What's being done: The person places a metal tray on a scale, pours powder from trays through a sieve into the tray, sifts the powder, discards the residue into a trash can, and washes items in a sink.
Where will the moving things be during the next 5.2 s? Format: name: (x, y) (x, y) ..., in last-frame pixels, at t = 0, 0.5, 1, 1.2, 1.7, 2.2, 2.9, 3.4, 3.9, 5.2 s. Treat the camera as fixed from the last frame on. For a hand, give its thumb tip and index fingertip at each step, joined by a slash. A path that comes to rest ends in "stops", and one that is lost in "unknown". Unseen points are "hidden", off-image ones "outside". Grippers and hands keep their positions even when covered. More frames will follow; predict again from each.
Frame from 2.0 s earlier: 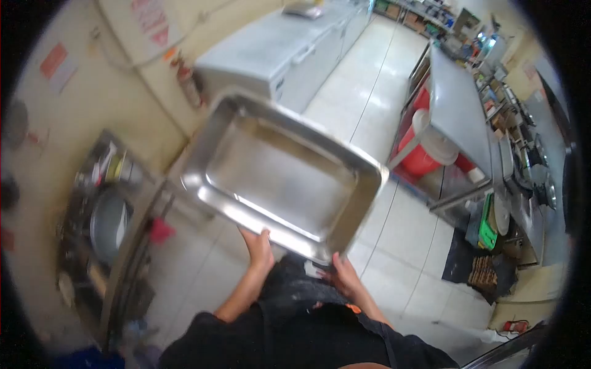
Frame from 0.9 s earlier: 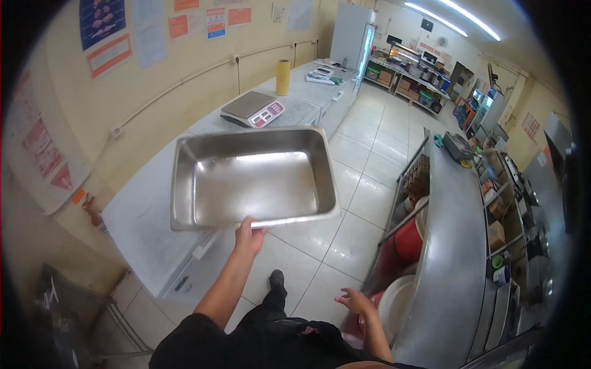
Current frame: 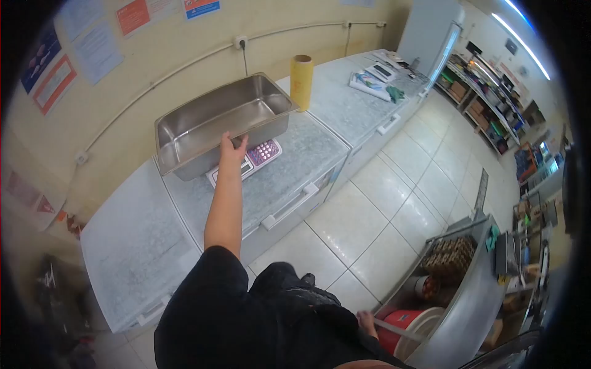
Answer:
clean stainless steel tray: (226, 125) (225, 122) (225, 122) (225, 122) (226, 123) (227, 132) (219, 137) (219, 137) (210, 128) hidden
left hand: (227, 132)/(230, 134) (288, 236)/(288, 248) (273, 175)/(277, 177) (248, 86)/(238, 86) (257, 103)/(246, 95) (213, 78)/(206, 74) (303, 245)/(306, 248) (299, 221)/(300, 225) (236, 129)/(231, 128) unknown
right hand: (357, 309)/(356, 311) (335, 154)/(332, 152) (304, 132)/(297, 130) (299, 100)/(292, 103) (285, 93)/(277, 87) (286, 129)/(283, 129) (272, 144)/(271, 145) (283, 140)/(283, 140) (390, 192)/(391, 195) (467, 167)/(465, 170)

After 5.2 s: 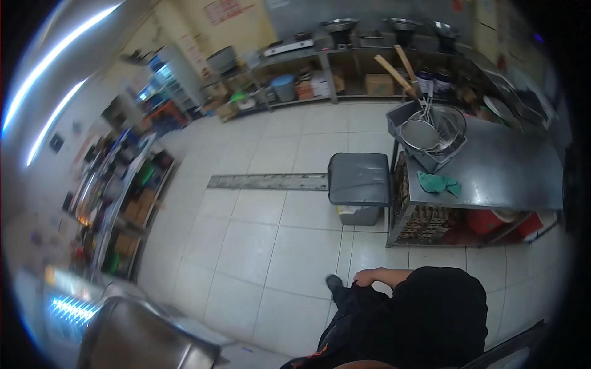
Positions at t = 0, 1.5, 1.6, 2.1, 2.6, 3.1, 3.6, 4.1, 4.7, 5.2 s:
clean stainless steel tray: hidden (371, 67) (389, 63) (461, 81) (486, 131) (494, 133) stops
black plastic bag: hidden (529, 99) (529, 99) (529, 99) (529, 99) (529, 99) (529, 101) (529, 88) (505, 80) (501, 83)
right hand: (354, 287)/(354, 285) (356, 78)/(359, 79) (370, 70)/(374, 71) (429, 65)/(432, 69) (456, 96)/(457, 101) (479, 86)/(480, 88) (515, 86)/(516, 89) (518, 64)/(520, 63) (483, 66)/(484, 65) (472, 98)/(472, 102)

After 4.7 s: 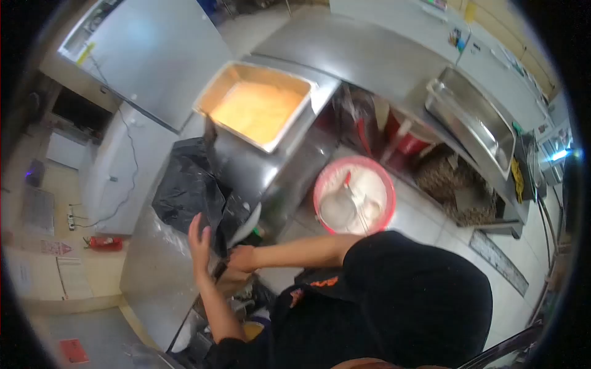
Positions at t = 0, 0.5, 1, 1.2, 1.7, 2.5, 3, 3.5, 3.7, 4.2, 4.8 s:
black plastic bag: (196, 192) (207, 204) stops
red-handled mesh sieve: (338, 210) (338, 210) (337, 210) (334, 208) (340, 193) (338, 210) (391, 234) (396, 244) (390, 231) (414, 172) (482, 145)
left hand: (208, 230)/(200, 218) (262, 243)/(257, 239) (319, 310)/(312, 312) (317, 303)/(311, 305) (317, 271)/(303, 262) (326, 225)/(330, 208) (394, 249)/(396, 234) (402, 255)/(402, 239) (388, 249)/(383, 235) (402, 194)/(397, 180) (461, 174)/(452, 161)
right hand: (237, 264)/(229, 262) (370, 227)/(371, 225) (353, 204)/(352, 212) (353, 203)/(350, 211) (344, 196)/(344, 194) (359, 207)/(354, 206) (404, 226)/(399, 225) (401, 234)/(399, 235) (406, 218)/(401, 222) (460, 189)/(462, 166) (506, 163)/(508, 158)

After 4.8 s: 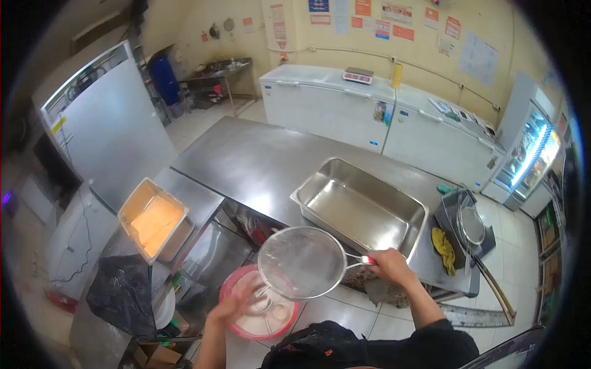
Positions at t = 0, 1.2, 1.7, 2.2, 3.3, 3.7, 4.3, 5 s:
clean stainless steel tray: (362, 210) (357, 215) (365, 225) (366, 226) (376, 224) stops
steel tray of orange powder: (155, 221) (155, 221) (158, 219) (212, 183) (293, 183) (278, 193) (249, 217) (261, 228)
red-handled mesh sieve: (302, 263) (344, 215) (349, 217) (354, 203) (369, 231) stops
left hand: (250, 301)/(262, 285) (163, 289)/(159, 288) (155, 255)/(153, 251) (201, 222)/(198, 214) (260, 191)/(256, 191) (249, 206)/(246, 201) (221, 245)/(217, 235) (214, 250)/(211, 240)
right hand: (367, 268)/(372, 260) (364, 260)/(367, 247) (361, 257)/(368, 250) (374, 237)/(378, 233) (344, 194)/(347, 192) (310, 189)/(317, 179) (295, 210)/(298, 204) (312, 216)/(312, 211)

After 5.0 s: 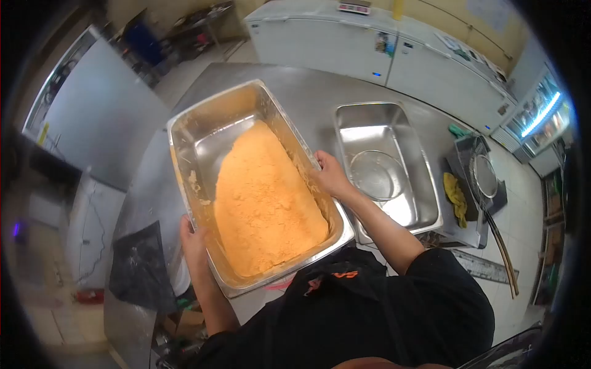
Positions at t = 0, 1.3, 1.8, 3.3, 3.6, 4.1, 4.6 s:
steel tray of orange powder: (257, 187) (406, 85) (399, 81) (401, 77) (411, 83) (406, 83) (283, 111)
left hand: (208, 223)/(203, 214) (368, 120)/(366, 112) (362, 123)/(359, 115) (362, 118)/(358, 109) (372, 110)/(368, 100) (353, 72)/(352, 77) (227, 108)/(218, 106)
right hand: (312, 170)/(311, 163) (461, 115)/(465, 115) (455, 114)/(460, 113) (459, 111)/(463, 109) (467, 111)/(471, 109) (450, 105)/(450, 99) (316, 108)/(325, 108)

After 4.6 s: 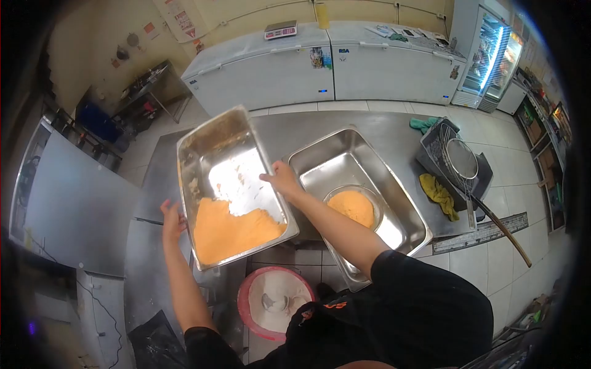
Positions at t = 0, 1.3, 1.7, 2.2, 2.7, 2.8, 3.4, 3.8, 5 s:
red-handled mesh sieve: (353, 208) (349, 216) (356, 213) (355, 181) (356, 185) (351, 179) (355, 185) (350, 183) (363, 184)
left hand: (179, 202)/(171, 200) (284, 293)/(283, 283) (286, 330)/(288, 330) (299, 325)/(297, 323) (356, 281)/(345, 272) (359, 284)/(348, 273) (339, 306)/(332, 298) (328, 317)/(321, 312) (368, 356)/(359, 353)
right hand: (263, 176)/(273, 170) (371, 262)/(378, 252) (384, 254)/(383, 243) (388, 233)/(387, 220) (386, 227)/(384, 220) (382, 225)/(381, 217) (382, 225)/(382, 219) (381, 226)/(380, 221) (393, 221)/(391, 218)

